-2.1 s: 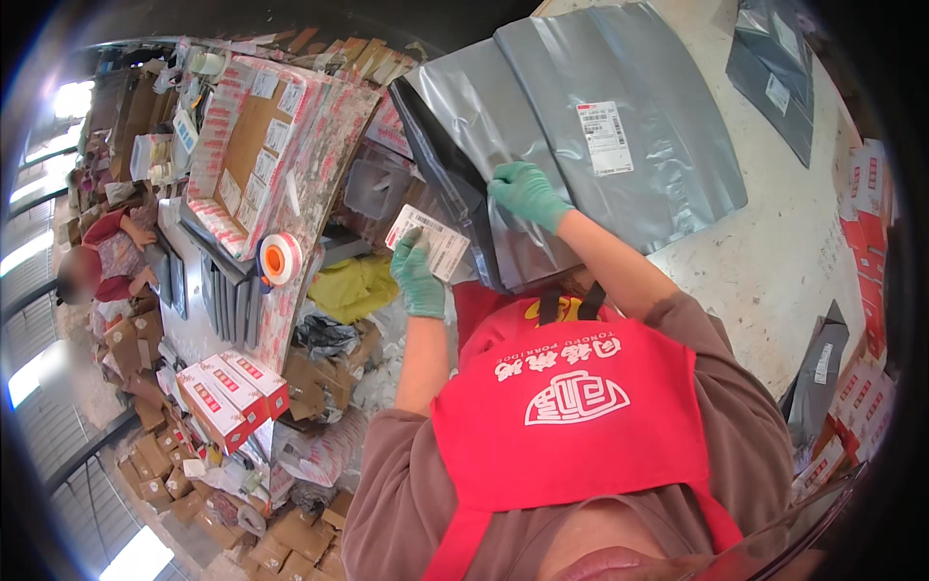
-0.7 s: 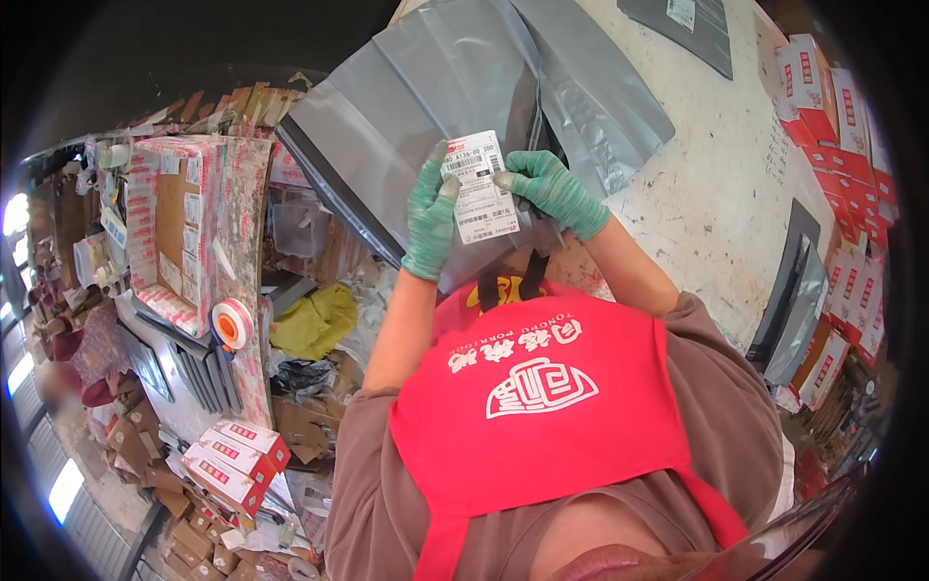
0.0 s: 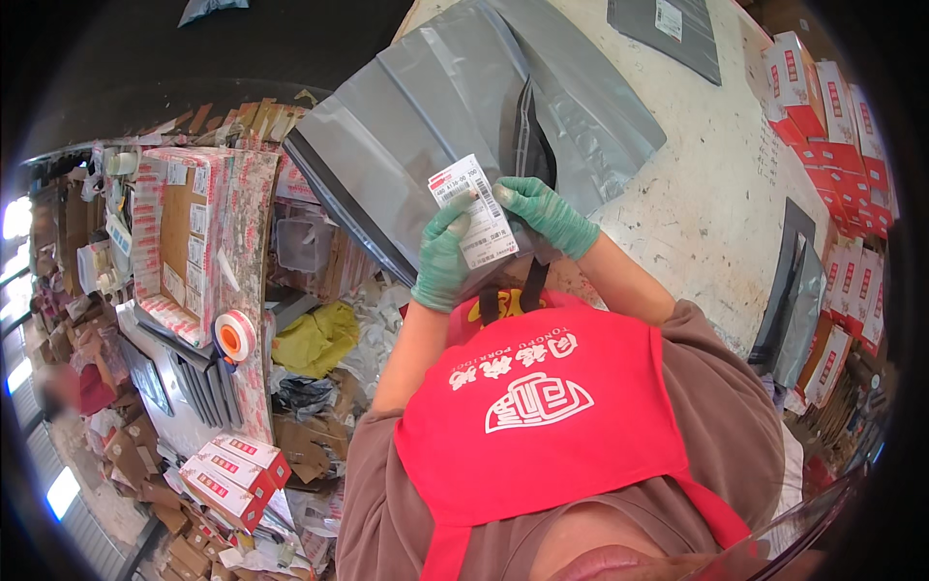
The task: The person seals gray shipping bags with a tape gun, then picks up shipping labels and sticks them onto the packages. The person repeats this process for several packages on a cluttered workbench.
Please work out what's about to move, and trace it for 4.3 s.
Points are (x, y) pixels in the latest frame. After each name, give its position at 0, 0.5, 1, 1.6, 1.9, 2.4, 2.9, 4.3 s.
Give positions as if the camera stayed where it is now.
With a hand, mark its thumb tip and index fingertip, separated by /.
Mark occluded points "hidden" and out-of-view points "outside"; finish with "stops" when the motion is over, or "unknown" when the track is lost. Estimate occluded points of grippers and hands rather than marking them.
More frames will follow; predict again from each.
white shipping label: (473, 212) (474, 228) (507, 192) (508, 189) (506, 191) (488, 194) (465, 234) (508, 110)
white shipping label: hidden hidden (445, 238) (479, 252) (479, 252) (469, 247) (439, 237) (412, 277)
gray plastic shipping bag: (578, 99) (578, 99) (578, 99) (578, 99) (578, 99) (591, 109) (578, 64) (578, 64)
left hand: (468, 219)/(475, 194) (476, 234)/(482, 215) (446, 239)/(451, 220) (485, 243)/(494, 234) (484, 243)/(491, 239) (473, 239)/(480, 232) (464, 234)/(466, 226) (412, 268)/(413, 267)
right hand: (495, 191)/(493, 208) (493, 202)/(484, 210) (520, 177)/(514, 179) (523, 173)/(515, 177) (520, 175)/(514, 178) (567, 184)/(575, 148) (478, 224)/(457, 218) (513, 164)/(507, 135)

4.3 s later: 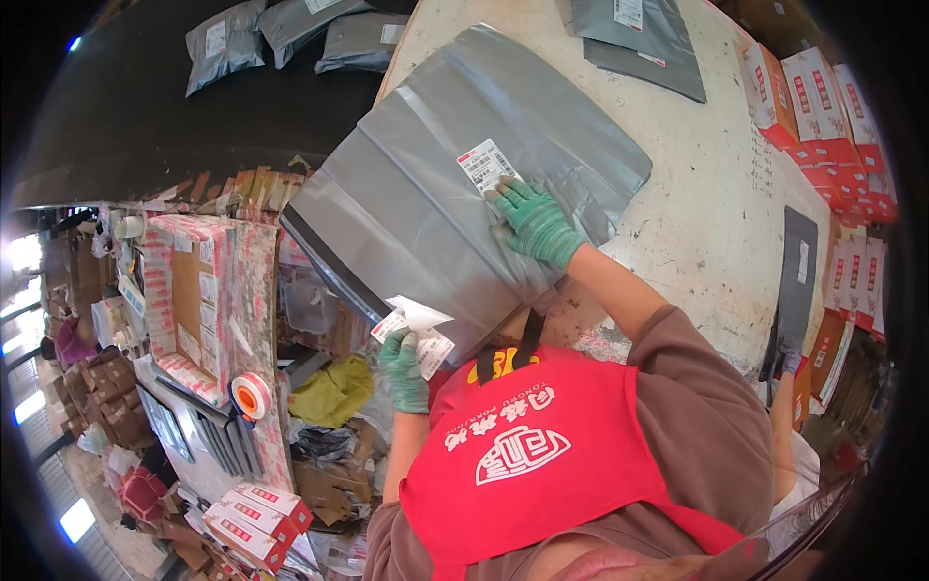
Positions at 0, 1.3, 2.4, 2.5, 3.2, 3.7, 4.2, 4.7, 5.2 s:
white shipping label: (412, 343) (370, 340) (499, 233) (496, 232) (499, 241) (485, 237) (485, 220) (484, 219) (475, 259)
gray plastic shipping bag: (399, 225) (407, 263) (482, 189) (482, 188) (509, 173) (509, 164) stops
left hand: (412, 334)/(412, 332) (370, 344)/(359, 327) (500, 247)/(503, 226) (498, 246)/(500, 224) (496, 247)/(496, 228) (483, 251)/(487, 222) (477, 275)/(480, 266) stops
right hand: (501, 224)/(493, 195) (480, 248)/(471, 248) (611, 215)/(620, 191) (617, 212)/(625, 189) (601, 225)/(602, 228) (518, 239)/(520, 227) (511, 236)/(503, 234) (510, 237)/(503, 230) (492, 274)/(480, 264)

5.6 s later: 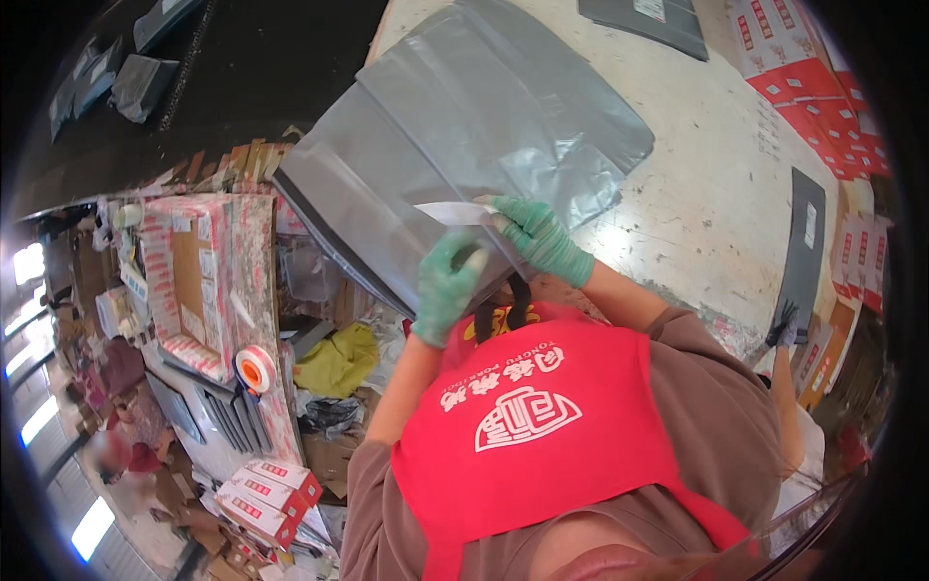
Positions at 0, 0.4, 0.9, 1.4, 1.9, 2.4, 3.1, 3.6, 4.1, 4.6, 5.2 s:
white shipping label: (457, 214) (462, 209) (487, 214) (493, 127) (497, 125) hidden hidden hidden hidden hidden hidden
gray plastic shipping bag: (501, 123) (501, 123) (501, 123) (501, 123) (498, 117) (442, 158) hidden hidden hidden hidden hidden
bundle of labeled gray shipping bags: hidden hidden hidden hidden hidden hidden (397, 206) (416, 213) (428, 176) (426, 185) (377, 201)
stack of blank gray shipping bags: (462, 160) (462, 160) (462, 160) (462, 160) (462, 160) (462, 160) (462, 160) (462, 160) (453, 164) (429, 189) (449, 169)
left hand: (473, 256)/(470, 242) (475, 232)/(482, 230) (411, 278)/(410, 279) (424, 292)/(427, 289) (455, 183)/(444, 180) (449, 203)/(448, 199) (346, 273)/(304, 260) (370, 274)/(368, 259) (389, 278)/(391, 276) (287, 294)/(293, 256) (329, 301)/(332, 296)
right hand: (501, 222)/(486, 204) (499, 225)/(477, 206) (523, 186)/(501, 196) (510, 166)/(499, 139) (536, 133)/(547, 103) (493, 212)/(485, 202) (471, 215)/(479, 202) (477, 210)/(479, 177) (445, 313)/(443, 289) (612, 187)/(559, 178) (489, 209)/(477, 188)

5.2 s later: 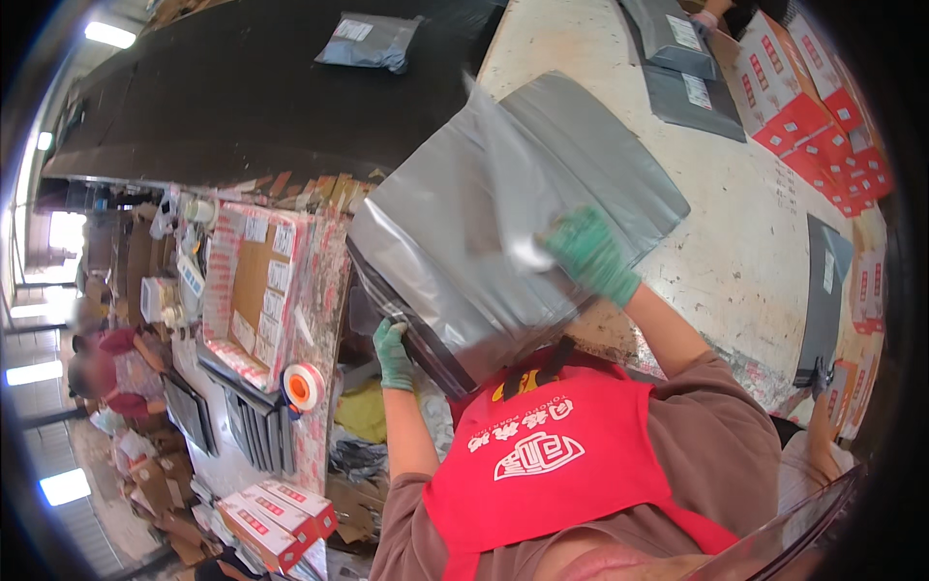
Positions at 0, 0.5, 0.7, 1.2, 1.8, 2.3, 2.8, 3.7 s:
bundle of labeled gray shipping bags: (464, 240) (464, 253) (486, 235) (498, 236) (268, 289) (228, 386) (247, 391) (237, 388)
stack of blank gray shipping bags: (523, 225) (535, 201) stops
small stack of shipping labels: hidden (242, 329) (242, 329) (242, 329) (242, 329) (242, 329) (242, 329) (254, 311)
left hand: (403, 325)/(407, 321) (432, 294)/(431, 295) (516, 246)/(513, 232) (490, 252)/(484, 250) (289, 329)/(306, 301) (240, 404)/(241, 402) (254, 380)/(245, 375) (248, 308)/(239, 298)
right hand: (561, 256)/(554, 236) (542, 263)/(548, 230) (544, 249)/(540, 241) (538, 262)/(533, 248) (339, 328)/(327, 316) (256, 389)/(251, 378) (393, 299)/(382, 283) (511, 241)/(531, 219)

